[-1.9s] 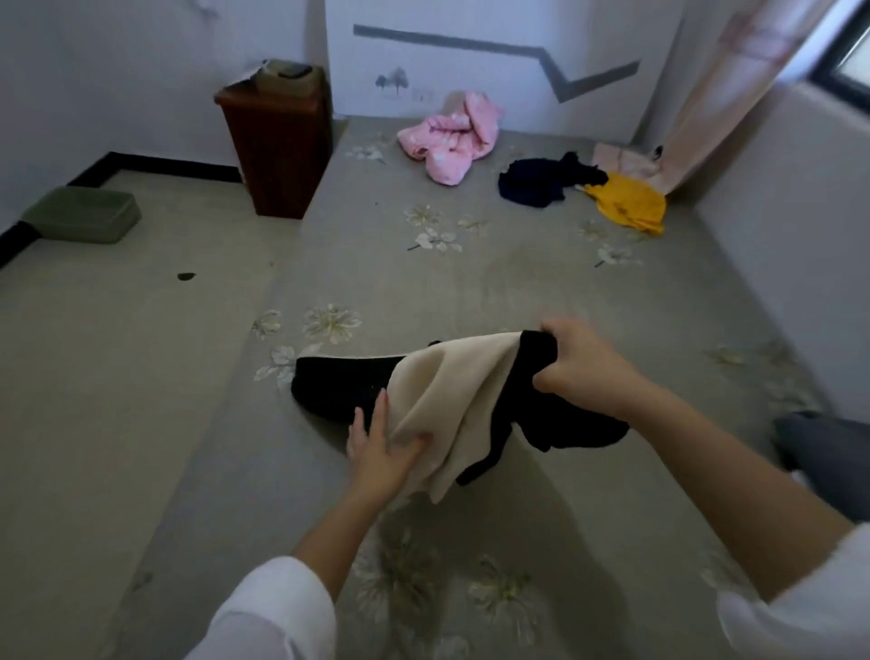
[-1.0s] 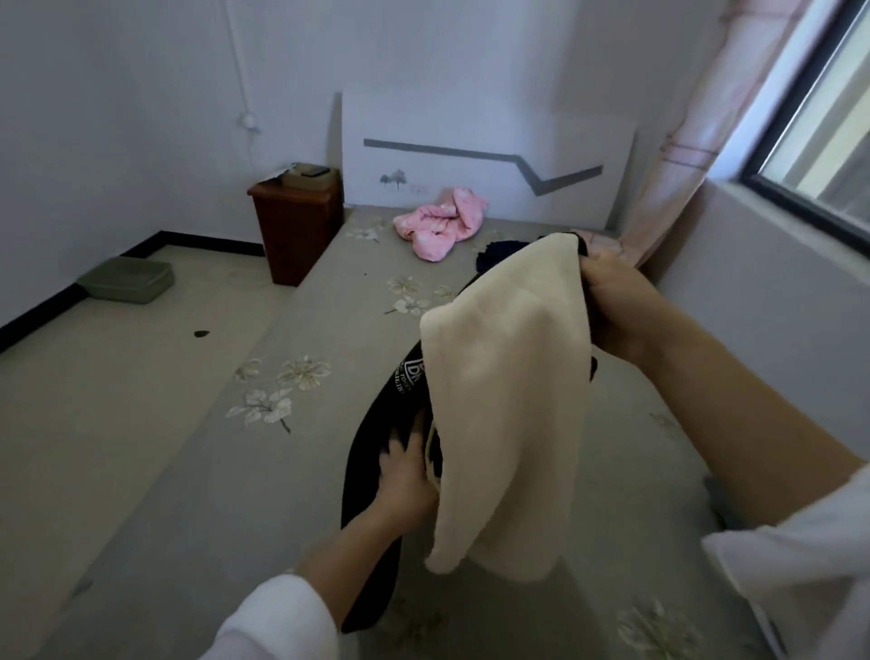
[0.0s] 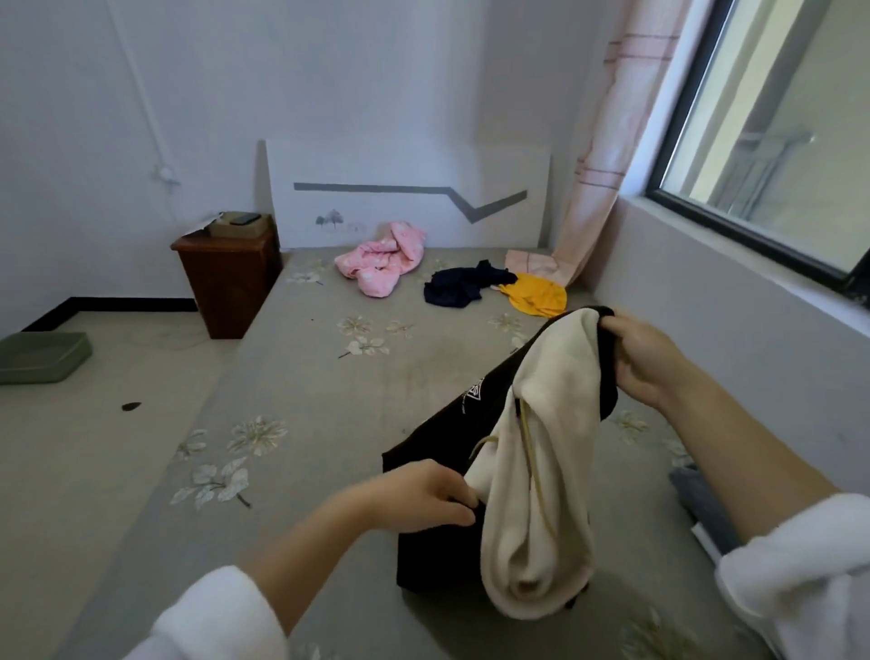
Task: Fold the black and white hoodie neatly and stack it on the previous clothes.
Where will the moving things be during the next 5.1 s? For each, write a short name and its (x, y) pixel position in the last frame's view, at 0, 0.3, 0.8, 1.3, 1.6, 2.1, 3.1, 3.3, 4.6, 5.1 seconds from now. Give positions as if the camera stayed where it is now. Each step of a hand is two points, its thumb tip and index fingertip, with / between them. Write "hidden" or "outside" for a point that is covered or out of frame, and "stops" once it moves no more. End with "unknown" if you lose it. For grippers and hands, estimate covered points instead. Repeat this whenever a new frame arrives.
black hoodie with cream hood: (506, 463) (505, 458) (473, 456) (416, 414) (429, 298) (411, 450) (407, 525) (405, 527) (396, 512) (405, 509)
left hand: (474, 517)/(481, 508) (488, 526)/(478, 481) (375, 349)/(393, 349) (325, 263)/(333, 270) (303, 219)/(321, 214) (318, 476)/(329, 459) outside outside (376, 591)/(385, 566) (410, 548)/(406, 511)
right hand: (592, 323)/(577, 316) (587, 319)/(569, 313) (675, 301)/(669, 296) (570, 276)/(561, 277) (572, 227)/(565, 229) (533, 454)/(530, 456) outside/(503, 643) outside/(471, 636) (442, 597)/(438, 581) (431, 540)/(437, 499)

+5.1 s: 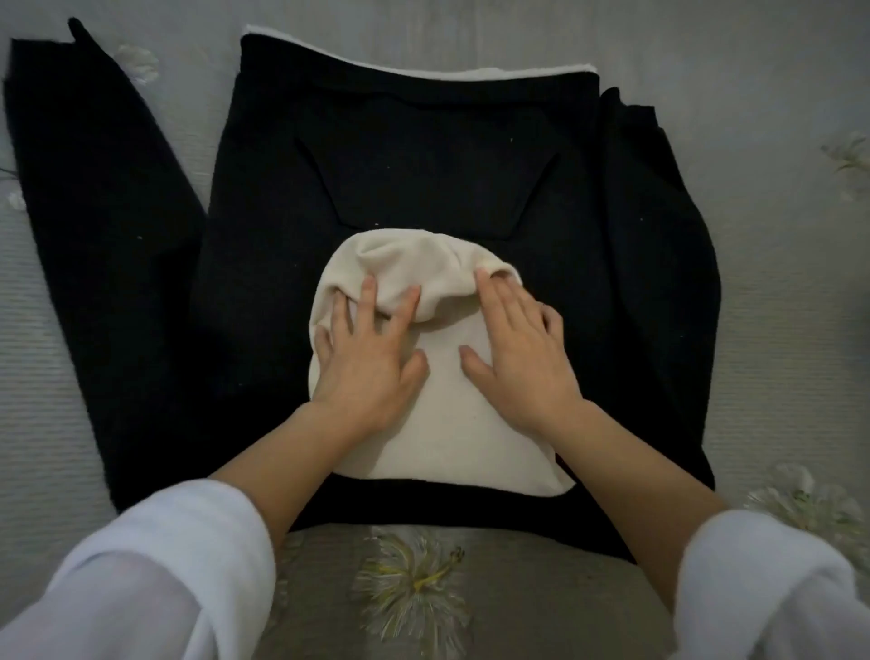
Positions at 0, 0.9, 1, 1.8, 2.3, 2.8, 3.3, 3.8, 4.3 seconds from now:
black hoodie with cream hood: (415, 279) (446, 286) (451, 285) (435, 274) (426, 279) (447, 282) (440, 286) (427, 282) (419, 279)
left hand: (421, 350)/(416, 283) (523, 343)/(476, 285) (526, 343)/(476, 284) (521, 344)/(471, 285) (490, 376)/(465, 291) (615, 441)/(568, 359) (651, 486)/(615, 515) (541, 358)/(530, 310) (534, 352)/(520, 298)
right hand: (463, 343)/(485, 268) (599, 298)/(635, 275) (645, 282)/(647, 291) (569, 138)/(574, 115) (544, 294)/(545, 254) (637, 311)/(641, 314) (608, 371)/(602, 326) (617, 215)/(610, 221) (490, 224)/(484, 184)

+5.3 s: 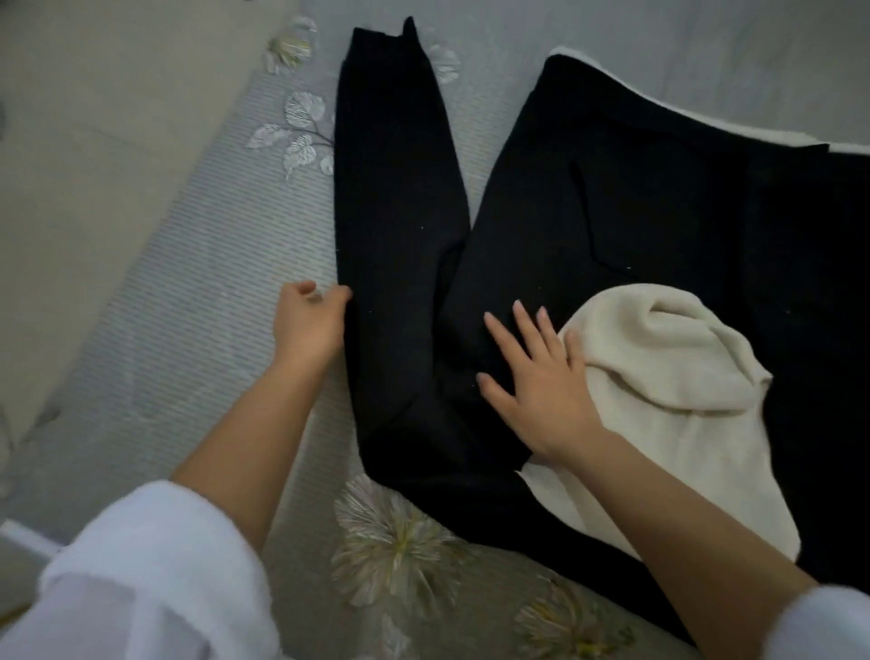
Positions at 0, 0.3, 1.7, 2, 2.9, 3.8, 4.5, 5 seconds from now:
black hoodie with cream hood: (652, 333) (642, 327) (657, 349) (654, 353) (634, 344) (678, 362) (694, 390) outside
left hand: (341, 285)/(313, 285) (369, 252)/(364, 257) (514, 275)/(506, 253) (514, 434)/(534, 361) (527, 426)/(530, 366) (559, 564)/(581, 476) (569, 537)/(586, 529) outside
right hand: (481, 368)/(493, 305) (476, 376)/(488, 316) (563, 393)/(567, 344) (594, 372)/(617, 334) (704, 240)/(726, 215) (732, 565)/(764, 477) (806, 648)/(745, 569) outside

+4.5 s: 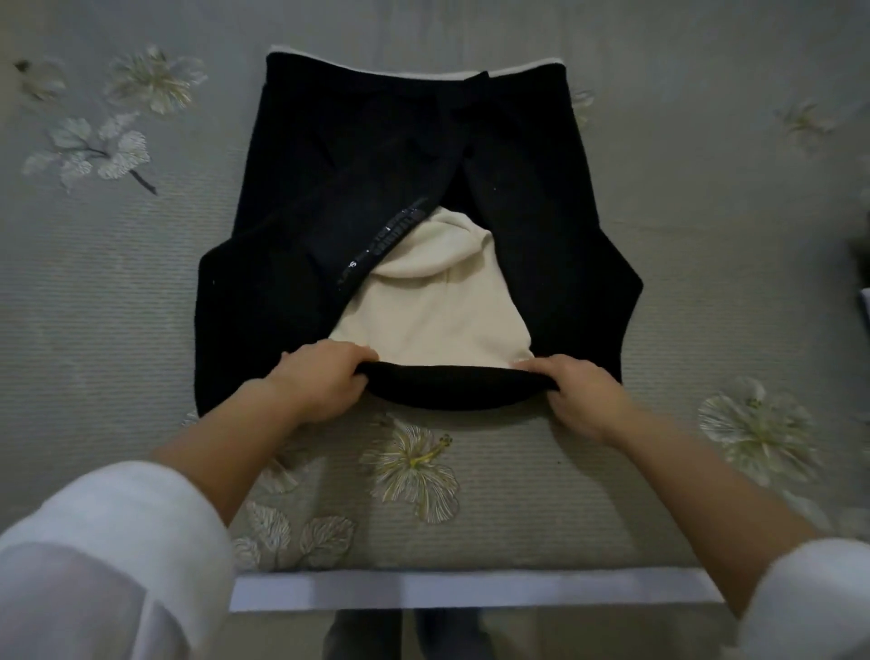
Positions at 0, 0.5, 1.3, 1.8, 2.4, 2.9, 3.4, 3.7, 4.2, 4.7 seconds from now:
black hoodie with cream hood: (415, 238) (440, 409) (413, 247) (405, 239) (414, 246) (410, 268) (425, 234) (675, 332) hidden hidden
left hand: (364, 373)/(385, 370) (365, 562)/(369, 561) (343, 188)/(346, 180) (413, 286)/(404, 236) (356, 256)/(322, 217) (270, 310)/(208, 286) (300, 272)/(291, 255) (487, 283)/(485, 263) outside outside
right hand: (553, 389)/(511, 360) (628, 538)/(586, 537) (550, 189)/(546, 175) (454, 262)/(459, 219) (521, 244)/(540, 213) (561, 278)/(581, 278) (578, 292)/(578, 275) (688, 371)/(683, 354) outside outside

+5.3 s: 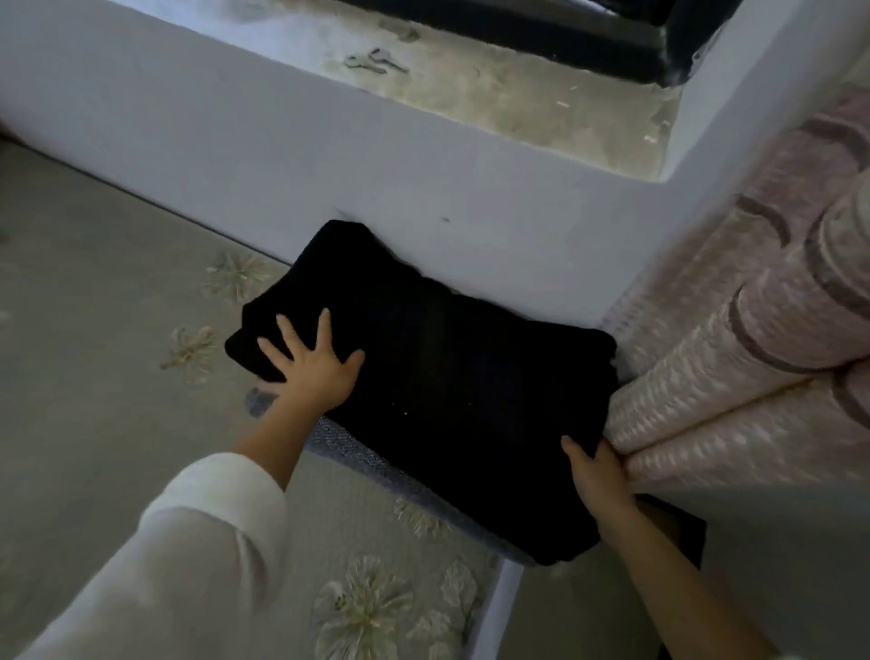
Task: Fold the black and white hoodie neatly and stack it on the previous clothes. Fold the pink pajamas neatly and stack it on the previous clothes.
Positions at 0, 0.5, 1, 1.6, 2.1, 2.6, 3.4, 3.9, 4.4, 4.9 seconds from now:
black hoodie with cream hood: (442, 388) (435, 396) (429, 392) (462, 312) stops
left hand: (358, 347)/(317, 308) (329, 384)/(287, 372) (368, 399)/(344, 368) outside unknown
right hand: (563, 429)/(574, 417) (573, 438)/(591, 436) (459, 446)/(494, 398) outside/(237, 654) unknown

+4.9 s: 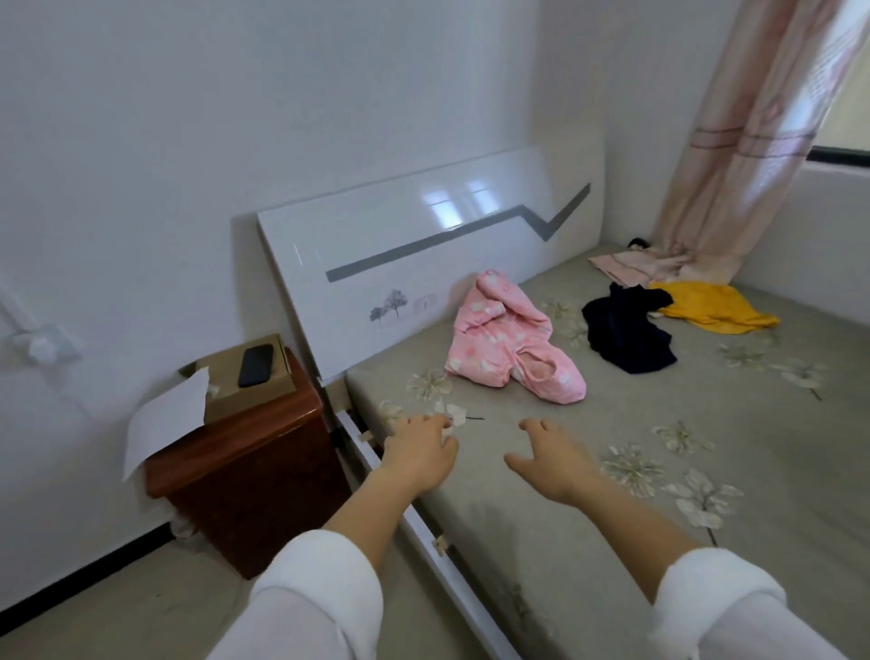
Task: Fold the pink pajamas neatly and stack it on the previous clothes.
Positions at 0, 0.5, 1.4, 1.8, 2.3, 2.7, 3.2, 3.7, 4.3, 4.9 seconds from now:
pink hooded pajama top: (506, 340) (506, 340) (499, 337) (509, 352) (542, 416) (542, 428) (566, 389) (575, 421) stops
left hand: (453, 432)/(447, 418) (451, 348)/(452, 347) (482, 362)/(495, 344) (479, 375)/(483, 377) (468, 395)/(474, 395) (500, 433)/(497, 444) (521, 353)/(524, 358) (519, 410)/(518, 429) (517, 442)/(508, 471) (527, 427)/(528, 440)
right hand: (504, 452)/(521, 419) (486, 366)/(503, 358) (540, 374)/(545, 374) (568, 371)/(576, 366) (552, 493)/(564, 507) (596, 462)/(611, 480) (650, 394)/(645, 393) (616, 492)/(607, 498) (565, 462)/(545, 485) (558, 478)/(546, 484)

